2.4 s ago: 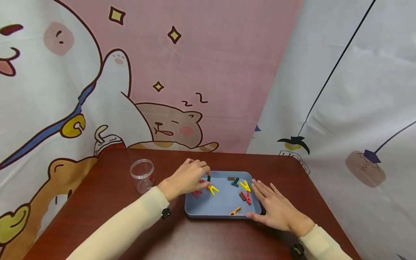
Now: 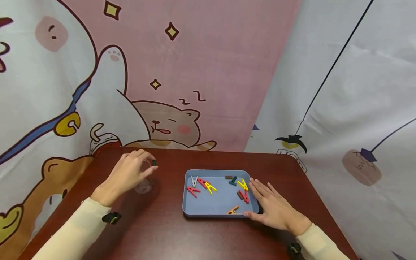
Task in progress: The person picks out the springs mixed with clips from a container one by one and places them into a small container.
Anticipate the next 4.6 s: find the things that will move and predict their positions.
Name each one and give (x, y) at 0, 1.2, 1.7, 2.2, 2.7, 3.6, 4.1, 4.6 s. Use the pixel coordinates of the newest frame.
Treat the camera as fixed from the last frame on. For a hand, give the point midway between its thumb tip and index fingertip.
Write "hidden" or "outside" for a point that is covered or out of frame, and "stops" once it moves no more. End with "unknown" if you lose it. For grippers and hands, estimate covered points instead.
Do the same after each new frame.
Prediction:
dark green spring: (154, 163) (143, 165) (141, 190) stops
left hand: (159, 165) (148, 167) (149, 165) (150, 164) (161, 161) (193, 164) (203, 167) (217, 169)

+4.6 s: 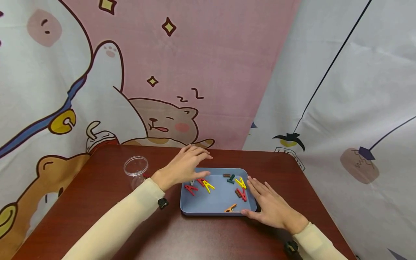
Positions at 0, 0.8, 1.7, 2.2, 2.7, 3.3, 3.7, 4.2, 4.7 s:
dark green spring: (232, 177) (232, 177) (232, 177) (232, 178) (230, 177) (229, 177) (227, 173) (224, 172) (222, 171)
left hand: (215, 167) (227, 171) (236, 177) (238, 178) (237, 180) (235, 179) (233, 177) (230, 175) (228, 174)

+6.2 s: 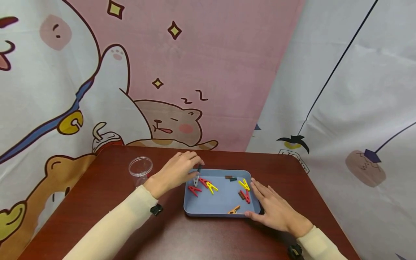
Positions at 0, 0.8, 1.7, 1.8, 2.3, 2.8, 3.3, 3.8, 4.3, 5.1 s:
dark green spring: (199, 168) (178, 162) (154, 158) (152, 159) (143, 160) (139, 162) (138, 163) (143, 189) (143, 189) hidden
left hand: (205, 171) (185, 162) (157, 159) (156, 160) (148, 162) (144, 163) (144, 164) (144, 162) (144, 163) (156, 161)

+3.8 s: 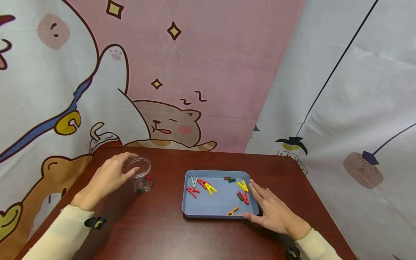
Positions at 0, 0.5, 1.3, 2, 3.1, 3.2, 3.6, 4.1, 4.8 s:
left hand: (142, 163) (142, 164) (154, 162) (193, 167) (221, 171) (223, 172) (229, 175) (233, 178) (234, 182)

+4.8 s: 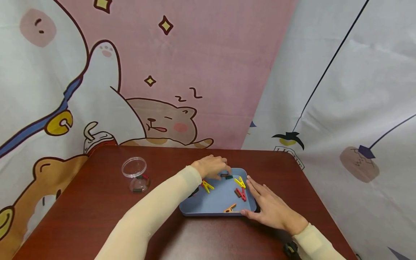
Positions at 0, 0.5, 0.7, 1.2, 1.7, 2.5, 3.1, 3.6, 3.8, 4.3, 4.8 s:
brown spring: (224, 176) (221, 175) (220, 175) (220, 174) (219, 176) (214, 178) (207, 177) (200, 175) (198, 175) (191, 172) (184, 170)
left hand: (231, 179) (227, 178) (226, 178) (225, 178) (224, 178) (219, 180) (212, 179) (206, 178) (203, 177) (196, 175) (190, 172)

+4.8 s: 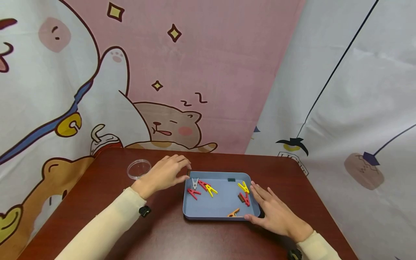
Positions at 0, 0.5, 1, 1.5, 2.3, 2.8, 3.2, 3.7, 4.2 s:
brown spring: (188, 173) (180, 170) (169, 166) (158, 163) (145, 165) (145, 165) (147, 189) stops
left hand: (194, 174) (185, 171) (173, 167) (162, 164) (149, 166) stops

